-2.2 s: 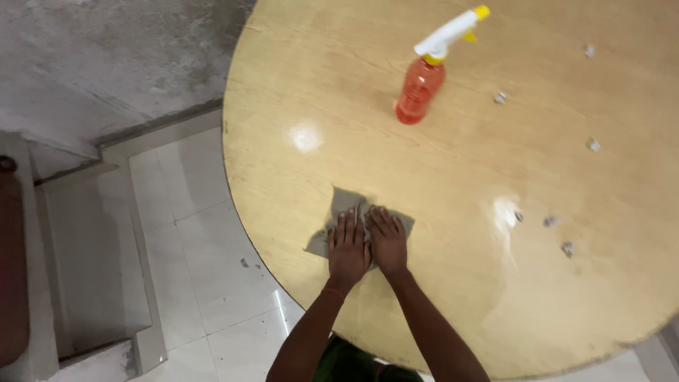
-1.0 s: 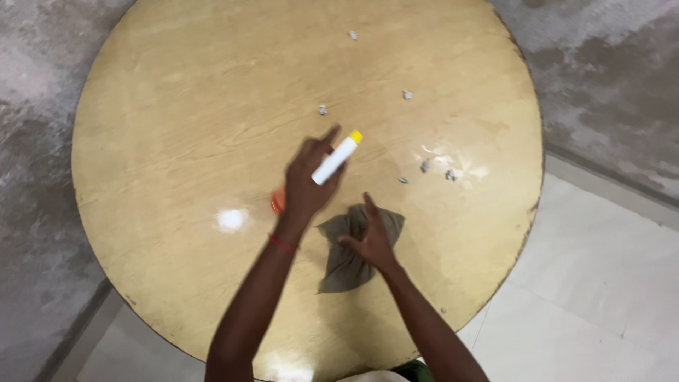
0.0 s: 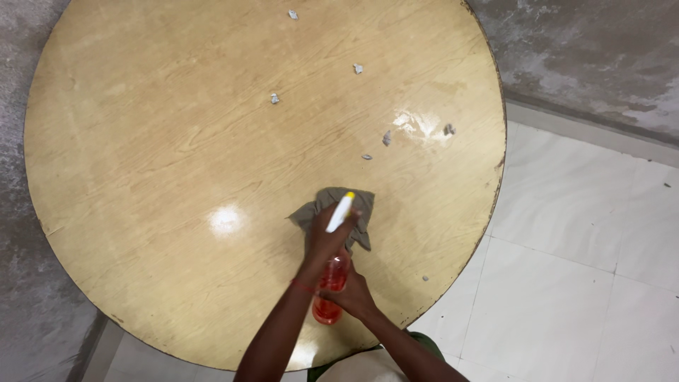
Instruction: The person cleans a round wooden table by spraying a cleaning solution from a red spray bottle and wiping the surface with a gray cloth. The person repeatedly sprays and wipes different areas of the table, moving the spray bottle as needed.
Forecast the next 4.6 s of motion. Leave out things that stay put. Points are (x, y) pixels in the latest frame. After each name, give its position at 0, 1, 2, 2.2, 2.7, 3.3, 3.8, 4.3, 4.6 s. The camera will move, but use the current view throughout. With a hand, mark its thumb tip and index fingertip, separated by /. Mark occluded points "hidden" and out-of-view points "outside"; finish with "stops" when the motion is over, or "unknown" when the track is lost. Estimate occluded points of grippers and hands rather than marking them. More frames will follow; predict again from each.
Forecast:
red spray bottle: (334, 271) (327, 228) (335, 240) (270, 201) (261, 190) stops
gray cloth: (339, 215) (339, 215) (339, 215) (367, 217) (360, 199) (395, 141) (489, 113) (614, 47) (601, 67)
crumpled paper scrap: (386, 138) (386, 138) (386, 138) (386, 138) (386, 138) (408, 142) (470, 157) hidden hidden
left hand: (357, 214)/(355, 209) (337, 218)/(346, 191) (353, 202)/(351, 188) (258, 165)/(252, 151) (265, 187)/(210, 183) (372, 183)/(367, 158) (421, 184)/(420, 166) (525, 130)/(528, 112) (469, 177)/(467, 151)
right hand: (316, 294)/(334, 251) (337, 247)/(344, 215) (341, 272)/(348, 229) (339, 231)/(335, 215) (345, 234)/(337, 216) (384, 176)/(384, 156) (419, 206)/(425, 183) (508, 150)/(529, 133) (468, 188)/(476, 169)

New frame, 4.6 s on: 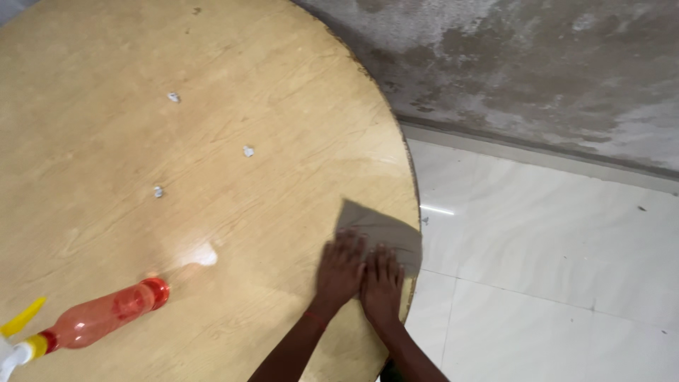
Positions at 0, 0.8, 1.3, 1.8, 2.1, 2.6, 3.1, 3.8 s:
gray cloth: (378, 242) (344, 265) (381, 225) (297, 278) (321, 246) (251, 255) (315, 253) outside
left hand: (363, 263)/(360, 234) (350, 294)/(345, 273) (373, 242)/(373, 214) (290, 291)/(281, 269) (317, 258)/(313, 231) (247, 271)/(231, 250) (315, 269)/(305, 249) outside
right hand: (364, 272)/(373, 251) (353, 294)/(352, 270) (381, 247)/(388, 226) (303, 290)/(294, 273) (327, 259)/(326, 246) (250, 263)/(239, 251) (319, 258)/(313, 254) outside

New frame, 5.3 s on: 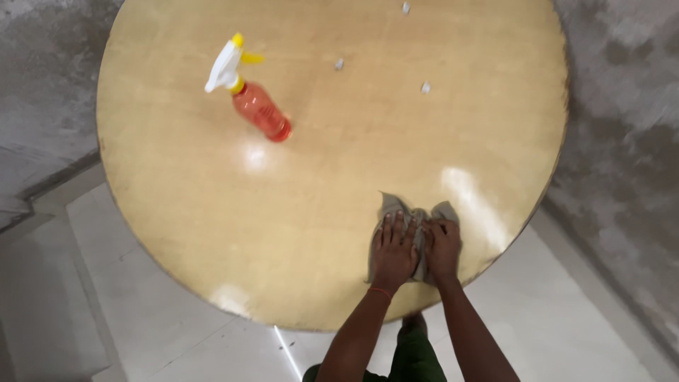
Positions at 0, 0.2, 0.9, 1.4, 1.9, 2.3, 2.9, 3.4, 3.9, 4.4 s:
red spray bottle: (254, 104) (254, 104) (245, 120) (342, 171) (347, 177) (292, 135) (293, 151) stops
gray cloth: (414, 240) (406, 212) (363, 229) (391, 216) (391, 216) (373, 219) (374, 213) (390, 172) (408, 97) (373, 53)
crumpled paper scrap: (338, 65) (338, 65) (338, 65) (338, 65) (338, 65) (338, 65) (338, 65) (338, 65) (338, 65) (336, 51)
left hand: (414, 246)/(413, 218) (408, 219)/(402, 192) (247, 106)/(216, 92) (360, 102)/(349, 96) (368, 107)/(360, 117) (281, 100)/(273, 89) (343, 203)/(338, 195) (390, 168)/(384, 148) (406, 91)/(401, 74) (366, 46)/(360, 34)
right hand: (426, 228)/(425, 220) (417, 202)/(415, 195) (360, 212)/(356, 198) (331, 199)/(346, 172) (332, 202)/(348, 181) (369, 219)/(360, 201) (372, 206)/(365, 186) (392, 166)/(393, 146) (413, 90)/(413, 72) (370, 42)/(366, 29)

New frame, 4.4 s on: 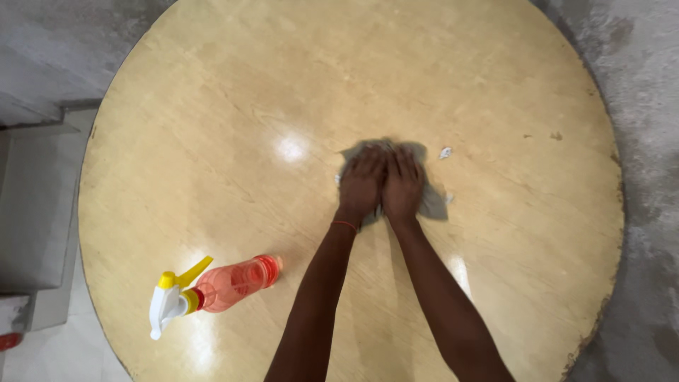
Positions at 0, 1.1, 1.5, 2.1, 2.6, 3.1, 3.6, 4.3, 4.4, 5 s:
gray cloth: (388, 180) (492, 178) (402, 180) (417, 310) (381, 230) (319, 278) outside (384, 328) (359, 338) outside
crumpled paper scrap: (338, 178) (330, 277) (330, 277) (330, 277) (330, 277) hidden hidden hidden hidden hidden
crumpled paper scrap: (450, 198) hidden hidden (370, 358) (369, 338) (369, 338) outside (505, 345) stops
crumpled paper scrap: (446, 153) (440, 142) (343, 193) (303, 258) (303, 258) hidden hidden hidden hidden hidden
left hand: (382, 173)/(383, 154) (492, 176)/(493, 149) (408, 193)/(386, 166) (422, 329)/(401, 298) (375, 229)/(365, 203) (319, 289)/(292, 274) outside (383, 339)/(362, 313) (359, 351)/(335, 328) outside
right hand: (390, 170)/(391, 153) (496, 175)/(509, 151) (398, 172)/(385, 158) (421, 313)/(411, 293) (379, 216)/(375, 196) (311, 276)/(297, 265) outside (383, 320)/(372, 299) (358, 334)/(344, 314) outside

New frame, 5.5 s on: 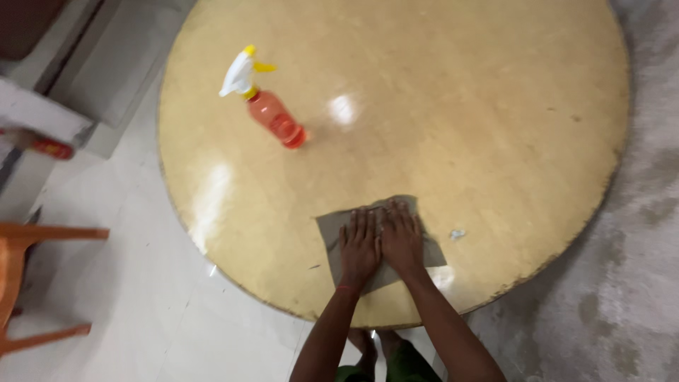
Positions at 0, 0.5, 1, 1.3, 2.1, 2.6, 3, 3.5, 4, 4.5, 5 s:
red spray bottle: (268, 111) (268, 111) (268, 111) (268, 111) (268, 111) (268, 111) (268, 111) (268, 111) (252, 120) (404, 177) (420, 175)
gray cloth: (379, 242) (445, 295) (358, 235) (342, 283) (372, 216) (357, 264) (416, 226) (384, 202) (386, 231) (406, 231) (406, 231)
left hand: (378, 238)/(371, 213) (466, 304)/(478, 285) (345, 230)/(337, 205) (326, 289)/(307, 270) (365, 204)/(364, 186) (350, 265)/(344, 244) (418, 216)/(425, 198) (381, 193)/(380, 175) (255, 103)/(234, 80) (439, 151)/(461, 125) (516, 155)/(494, 153)
right hand: (384, 231)/(385, 211) (468, 303)/(489, 288) (349, 227)/(348, 204) (325, 287)/(316, 266) (371, 192)/(369, 183) (359, 256)/(350, 241) (430, 212)/(432, 198) (391, 182)/(387, 171) (393, 220)/(390, 211) (403, 215)/(438, 181) (425, 191)/(440, 172)

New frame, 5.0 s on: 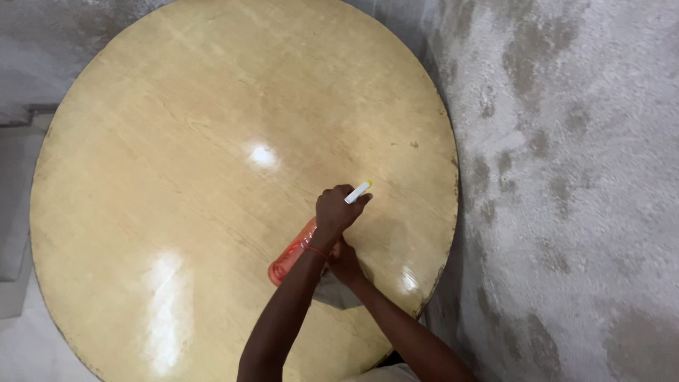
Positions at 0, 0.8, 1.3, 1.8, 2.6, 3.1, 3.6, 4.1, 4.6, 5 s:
red spray bottle: (306, 242) (207, 256) (225, 263) stops
gray cloth: (339, 284) (326, 269) (351, 265) (395, 165) (399, 200) (365, 146) (378, 203) (383, 136) (353, 211) (432, 192)
left hand: (371, 197)/(355, 201) (208, 242)/(173, 228) (347, 270)/(347, 254) (404, 163)/(401, 145) (407, 200)/(405, 178) (368, 135)/(361, 115) (383, 194)/(381, 178) (389, 123)/(387, 108) (360, 205)/(351, 188) (442, 192)/(445, 171)
right hand: (317, 253)/(326, 228) (307, 275)/(303, 261) (363, 274)/(357, 256) (409, 161)/(407, 149) (420, 201)/(417, 186) (376, 131)/(369, 117) (393, 188)/(385, 180) (396, 120)/(393, 108) (363, 196)/(358, 186) (447, 189)/(452, 174)

